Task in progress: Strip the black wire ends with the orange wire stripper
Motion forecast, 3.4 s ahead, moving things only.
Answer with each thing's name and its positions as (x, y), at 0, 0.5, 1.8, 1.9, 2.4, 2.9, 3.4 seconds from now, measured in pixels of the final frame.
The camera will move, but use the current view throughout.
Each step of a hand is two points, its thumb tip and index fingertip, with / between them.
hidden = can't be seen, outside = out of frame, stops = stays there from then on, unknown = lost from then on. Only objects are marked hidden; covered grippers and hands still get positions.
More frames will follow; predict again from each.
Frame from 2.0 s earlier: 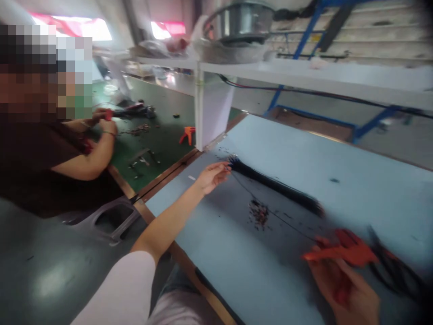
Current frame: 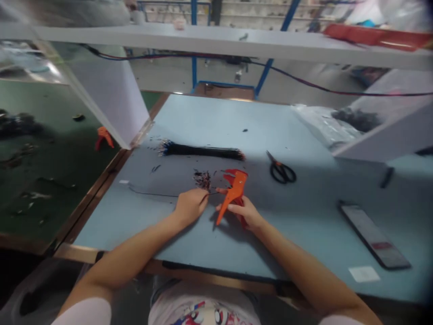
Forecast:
single black wire: (170, 196) (167, 203) (176, 202) (175, 202) (164, 200) (165, 191) (166, 187)
left hand: (207, 197)/(209, 197) (207, 202)/(207, 201) (220, 212)/(214, 216) (219, 213)/(213, 216) (206, 197)/(205, 198) (206, 193)/(208, 191) (203, 191)/(204, 193)
right hand: (226, 206)/(220, 192) (226, 213)/(217, 197) (222, 209)/(222, 202) (221, 208)/(222, 202) (221, 210)/(220, 203) (231, 203)/(223, 198) (231, 206)/(223, 201)

